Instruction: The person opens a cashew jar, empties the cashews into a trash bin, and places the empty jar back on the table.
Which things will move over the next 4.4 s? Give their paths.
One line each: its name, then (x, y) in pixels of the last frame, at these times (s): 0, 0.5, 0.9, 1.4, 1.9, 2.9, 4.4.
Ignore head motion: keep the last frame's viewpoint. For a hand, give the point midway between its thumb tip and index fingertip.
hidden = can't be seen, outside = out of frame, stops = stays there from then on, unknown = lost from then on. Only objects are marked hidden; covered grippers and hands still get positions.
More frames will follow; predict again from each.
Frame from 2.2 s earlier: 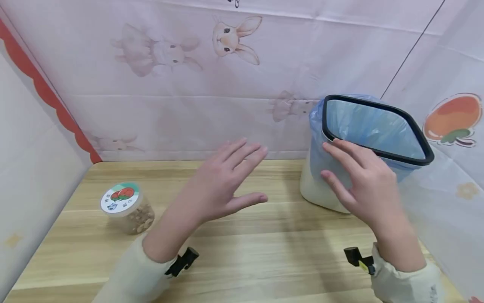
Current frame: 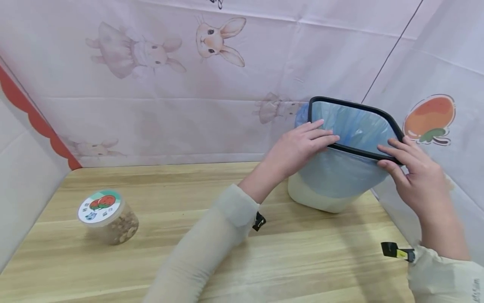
trash bin with blue liner and black rim: (342, 157) (337, 157) (330, 156) (319, 156) (303, 155) (275, 155) (252, 157)
left hand: (328, 145) (321, 144) (311, 143) (297, 142) (282, 144) (251, 147) (224, 150)
right hand: (375, 155) (367, 155) (359, 154) (348, 153) (335, 152) (305, 154) (279, 152)

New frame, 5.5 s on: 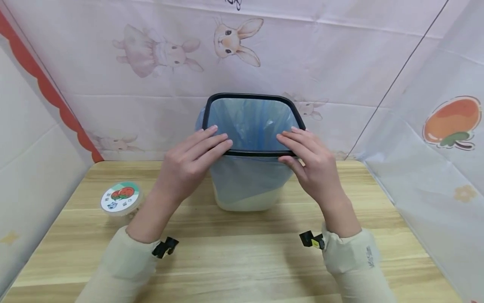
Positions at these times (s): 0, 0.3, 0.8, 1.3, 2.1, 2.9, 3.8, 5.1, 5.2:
trash bin with blue liner and black rim: (250, 154) (245, 152) (241, 151) stops
clear cashew jar with labeled lid: (125, 205) (125, 205) (125, 205) (125, 205) (125, 205) (128, 200) (146, 205) (182, 223) (188, 227)
left hand: (221, 146) (215, 145) (210, 144) (167, 153) (144, 185) (140, 192) (155, 198) (192, 213) (195, 216)
right hand: (275, 149) (268, 146) (262, 144) (251, 158) (149, 200) (124, 204) (144, 206) (192, 223) (197, 224)

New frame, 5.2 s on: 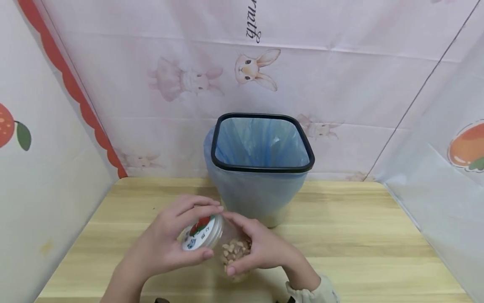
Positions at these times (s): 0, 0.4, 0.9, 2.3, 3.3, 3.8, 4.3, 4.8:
clear cashew jar with labeled lid: (222, 241) (231, 250) (237, 244) (230, 237) (231, 225) stops
left hand: (216, 230) (225, 240) (231, 233) (224, 232) (224, 217) (229, 227) (228, 223) (229, 227)
right hand: (217, 239) (231, 241) (233, 238) (222, 243) (223, 233) (226, 233) (225, 232) (225, 236)

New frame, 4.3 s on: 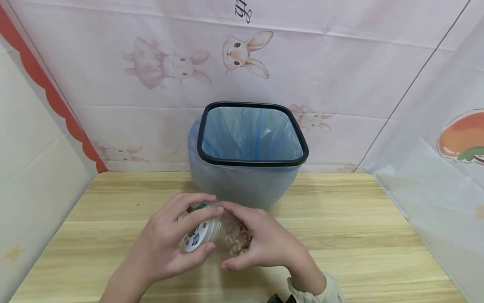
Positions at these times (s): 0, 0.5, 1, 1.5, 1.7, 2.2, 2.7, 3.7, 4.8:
clear cashew jar with labeled lid: (219, 231) (220, 234) (219, 234) (221, 238) (221, 241) (219, 236) (221, 241) (220, 239) (216, 236)
left hand: (216, 226) (217, 231) (216, 230) (219, 234) (220, 240) (217, 229) (220, 239) (220, 237) (214, 226)
right hand: (213, 234) (213, 238) (212, 238) (216, 242) (216, 247) (213, 240) (217, 246) (215, 244) (211, 238)

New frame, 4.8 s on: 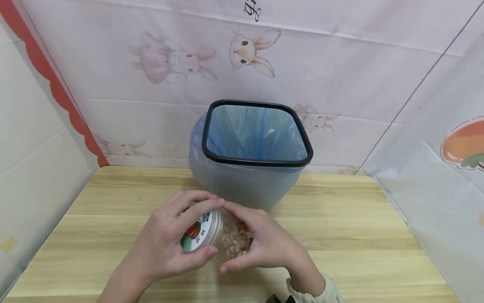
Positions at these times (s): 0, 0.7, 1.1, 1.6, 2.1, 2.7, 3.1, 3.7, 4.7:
left hand: (218, 224) (217, 233) (217, 224) (224, 234) (220, 225) (226, 237) (222, 231) stops
right hand: (214, 235) (213, 242) (213, 235) (220, 241) (216, 236) (218, 246) (214, 241) stops

